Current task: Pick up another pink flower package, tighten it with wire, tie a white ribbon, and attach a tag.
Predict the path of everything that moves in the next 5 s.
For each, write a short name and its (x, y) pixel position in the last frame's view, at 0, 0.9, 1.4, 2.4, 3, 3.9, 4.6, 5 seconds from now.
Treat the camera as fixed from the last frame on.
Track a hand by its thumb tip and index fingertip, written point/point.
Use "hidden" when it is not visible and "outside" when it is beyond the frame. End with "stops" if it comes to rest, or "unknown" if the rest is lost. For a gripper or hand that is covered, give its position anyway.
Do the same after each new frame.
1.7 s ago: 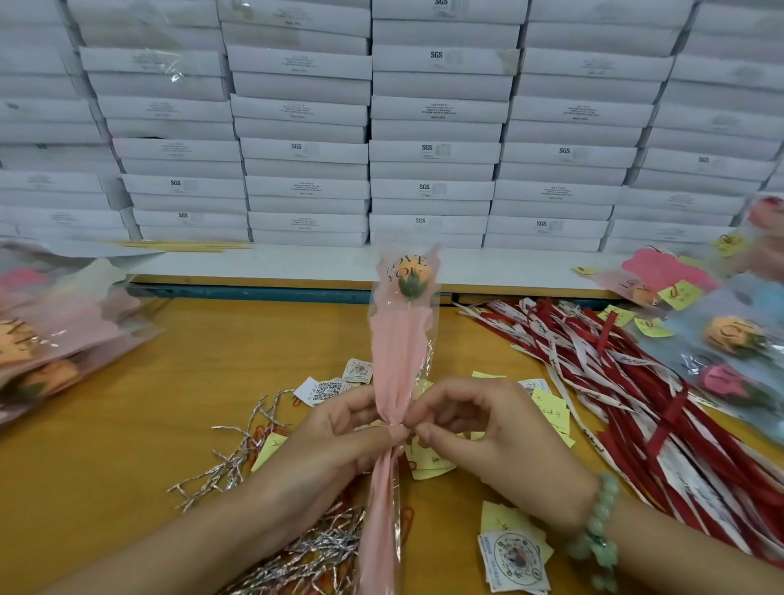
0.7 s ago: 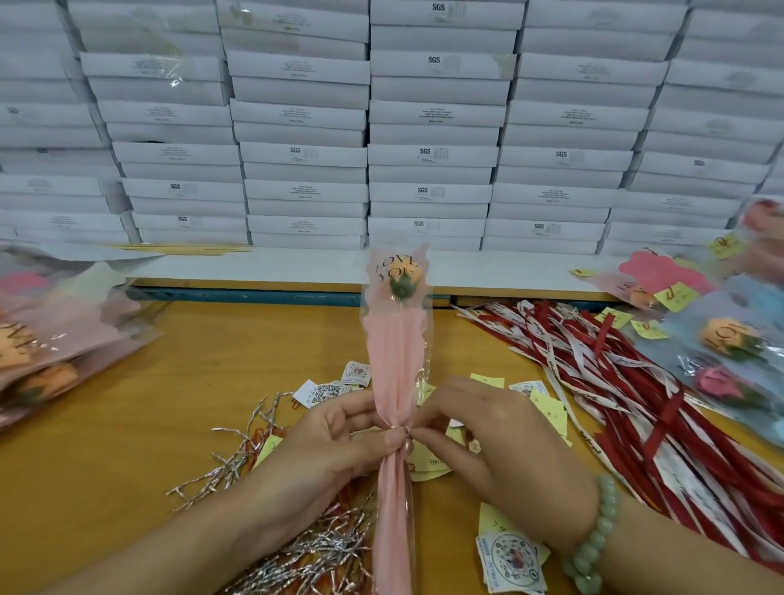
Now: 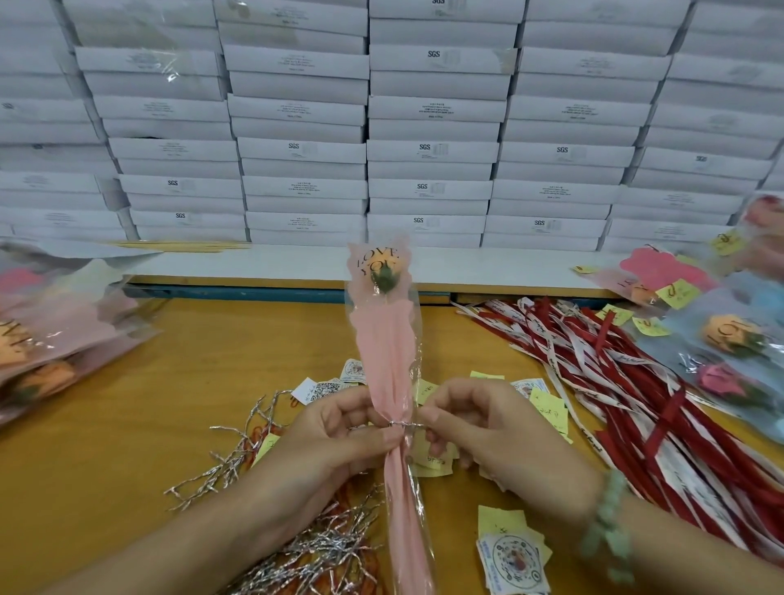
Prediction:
pink wrapped flower package: (392, 386) (394, 381) (396, 378) (396, 373) (393, 377) (396, 378) (382, 358) (400, 368)
silver twist wire: (408, 424) (404, 422) (402, 422) (400, 424) (400, 423) hidden (390, 397) (405, 415)
white printed ribbon: hidden hidden hidden hidden hidden (353, 474) (436, 424) (443, 420)
left hand: (403, 440)/(413, 403) (402, 436)/(413, 392) (401, 436)/(414, 401) (403, 436)/(413, 400) (403, 437)/(415, 398) (418, 442)/(423, 405) (404, 414)/(411, 370) (416, 431)/(424, 386)
right hand: (414, 411)/(419, 428) (409, 437)/(404, 447) (402, 434)/(393, 442) (388, 446)/(394, 471) (552, 365)/(567, 363) (370, 458)/(357, 459) (433, 375)/(445, 393) (418, 381)/(390, 398)

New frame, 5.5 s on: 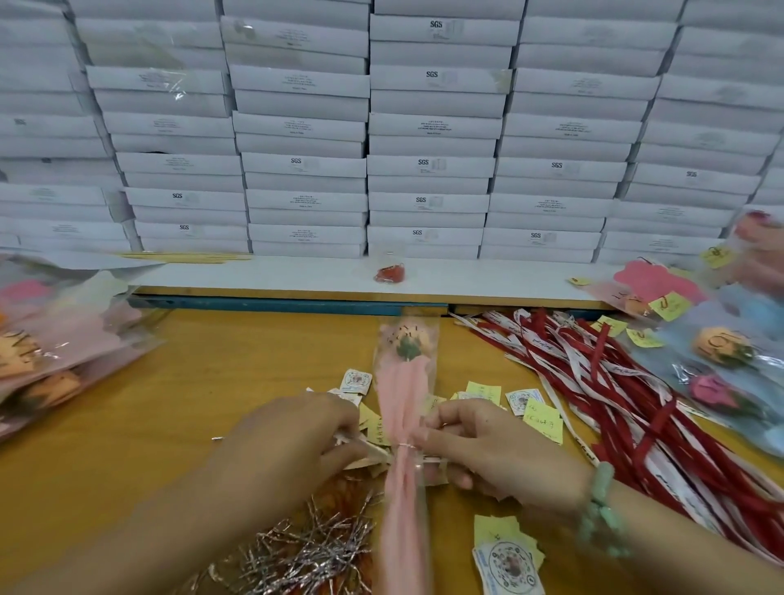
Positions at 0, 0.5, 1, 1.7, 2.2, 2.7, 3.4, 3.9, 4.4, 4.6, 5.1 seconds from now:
pink wrapped flower package: (403, 423) (379, 407) stops
silver twist wire: (404, 447) (366, 467) stops
white printed ribbon: (423, 460) (392, 459) (395, 432) (374, 452) (387, 421) (388, 413) (385, 433) (407, 453) (417, 443) (407, 435) (397, 440)
left hand: (381, 441)/(341, 454) (373, 391)/(362, 428) (380, 450)/(419, 410) (376, 444)/(409, 437) (388, 431)/(411, 434) (394, 437)/(411, 414) (380, 460)/(415, 433) (394, 424)/(412, 426) (385, 416)/(396, 430) (384, 413)/(396, 429) (395, 436)/(404, 422)
right hand: (406, 429)/(415, 447) (419, 413)/(430, 430) (409, 321)/(361, 406) (416, 433)/(383, 413) (440, 374)/(435, 415) (433, 378)/(431, 369) (391, 439)/(391, 435) (401, 413)/(369, 363) (416, 393)/(418, 379) (392, 422)/(400, 419) (418, 404)/(376, 390)

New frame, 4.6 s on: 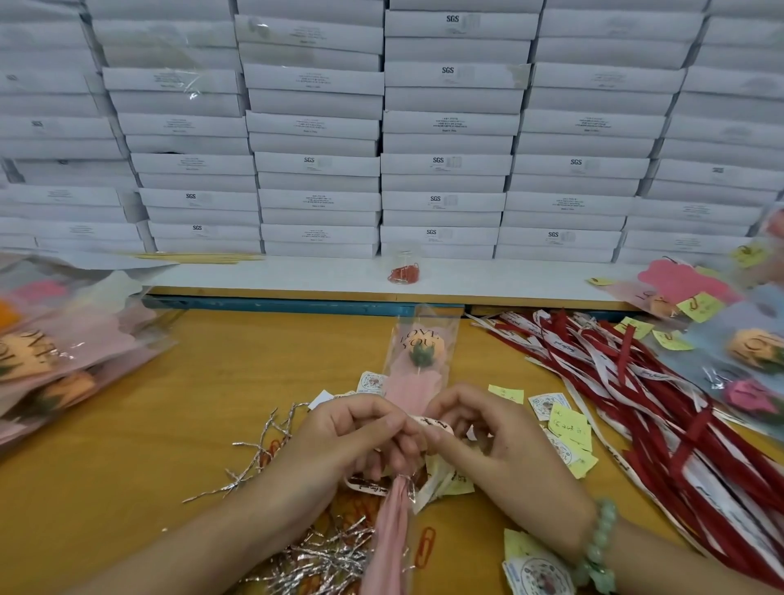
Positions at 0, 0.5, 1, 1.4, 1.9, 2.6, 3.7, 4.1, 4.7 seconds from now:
white printed ribbon: (431, 442) (421, 446) (414, 456) (401, 440) (398, 441) (410, 446) (423, 449) stops
left hand: (407, 418)/(419, 435) (419, 442)/(427, 427) (406, 419)/(412, 410) (398, 423)/(399, 418) (423, 463)/(421, 449) (419, 447)/(415, 434) (409, 465)/(420, 453) (404, 463)/(414, 453) (403, 468)/(411, 453)
right hand: (417, 428)/(423, 425) (444, 409)/(399, 394) (423, 425)/(423, 409) (405, 460)/(406, 432) (408, 453)/(414, 440) (407, 467)/(410, 442) (436, 442)/(424, 443) (423, 464)/(434, 449) (458, 413)/(473, 437)

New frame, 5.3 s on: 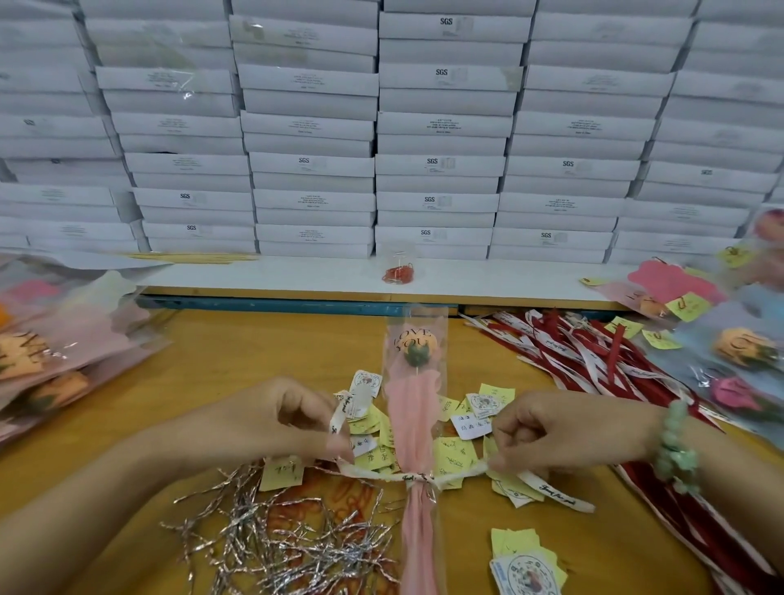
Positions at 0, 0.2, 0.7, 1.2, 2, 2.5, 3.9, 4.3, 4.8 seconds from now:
white printed ribbon: (414, 477) (413, 479) (410, 474) (416, 464) (416, 458) (415, 461) (404, 471) (413, 460) (414, 464)
left hand: (362, 442)/(354, 457) (340, 373)/(314, 394) (395, 481)/(388, 474) (417, 437)/(426, 443) (409, 454)/(431, 452) (412, 451)/(417, 463) (415, 438)/(421, 476) (428, 460)/(431, 455) (417, 451)/(422, 466)
right hand: (481, 458)/(518, 467) (445, 417)/(471, 428) (450, 488)/(448, 484) (435, 468)/(439, 462) (426, 418)/(428, 422) (437, 414)/(416, 418) (397, 487)/(415, 452) (400, 464)/(430, 440) (398, 476)/(418, 434)

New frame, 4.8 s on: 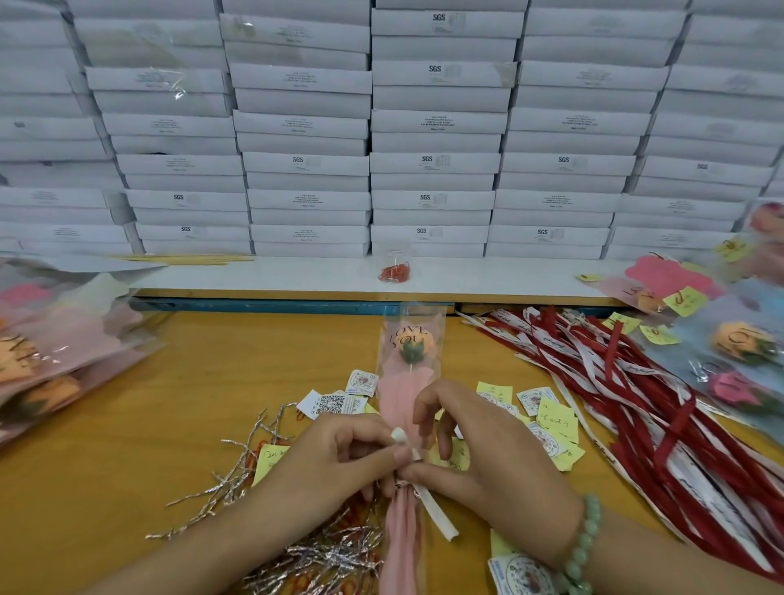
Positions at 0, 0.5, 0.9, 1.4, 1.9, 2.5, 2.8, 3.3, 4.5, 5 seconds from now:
pink wrapped flower package: (404, 420) (404, 420) (404, 420) (404, 420) (404, 420) (404, 420) (404, 420) (425, 432) (419, 448) (429, 492)
white printed ribbon: (409, 464) (398, 454) (401, 460) (403, 454) (406, 457) (417, 458) (418, 455) (424, 467) (417, 497) hidden
left hand: (412, 451)/(418, 466) (401, 431)/(407, 452) (403, 444)/(411, 464) (397, 443)/(401, 438) (405, 461)/(412, 449) (409, 472)/(410, 467) (408, 469)/(411, 461) (411, 475)/(411, 471) (390, 463)/(397, 460) unknown
right hand: (394, 477)/(414, 433) (407, 442)/(415, 446) (400, 455)/(414, 448) (407, 440)/(414, 444) (400, 467)/(409, 429) (409, 450)/(407, 429) (410, 466)/(417, 444) (442, 449)/(431, 429) (515, 366)/(508, 375) (476, 407)/(469, 391)

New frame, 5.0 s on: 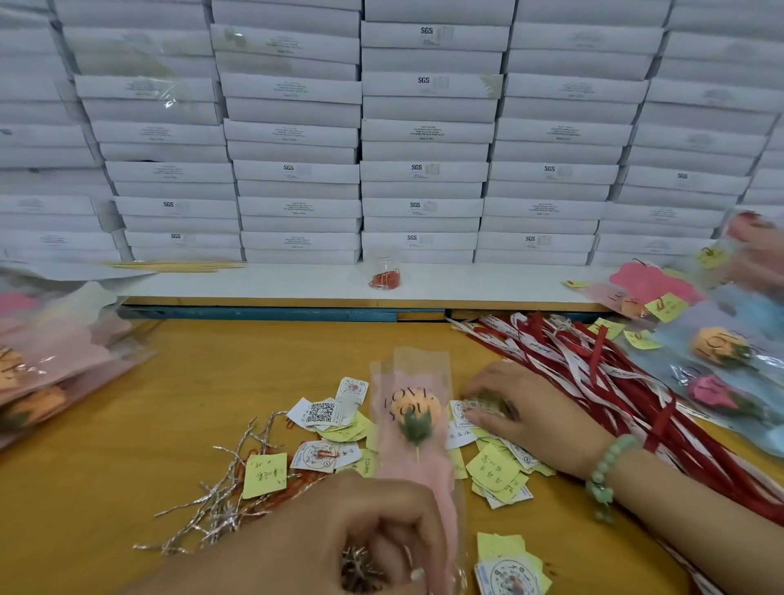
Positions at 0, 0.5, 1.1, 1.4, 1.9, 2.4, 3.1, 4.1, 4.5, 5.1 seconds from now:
pink wrapped flower package: (415, 498) (427, 546) (426, 543) (429, 546) (429, 543) (430, 546) (429, 551) (433, 550) stops
yellow and white paper tag: hidden hidden (483, 385) (469, 375) (410, 357) (407, 377) (398, 386) hidden hidden hidden
red paper clip: hidden hidden hidden hidden hidden hidden hidden hidden (361, 409) (348, 356)
right hand: (464, 413)/(457, 397) (465, 413)/(464, 397) (481, 378)/(478, 373) (475, 353)/(466, 370) (415, 350)/(408, 342) (407, 364)/(406, 348) (393, 366)/(391, 358) (330, 412)/(328, 413) (347, 388)/(353, 399) (349, 356)/(339, 357)

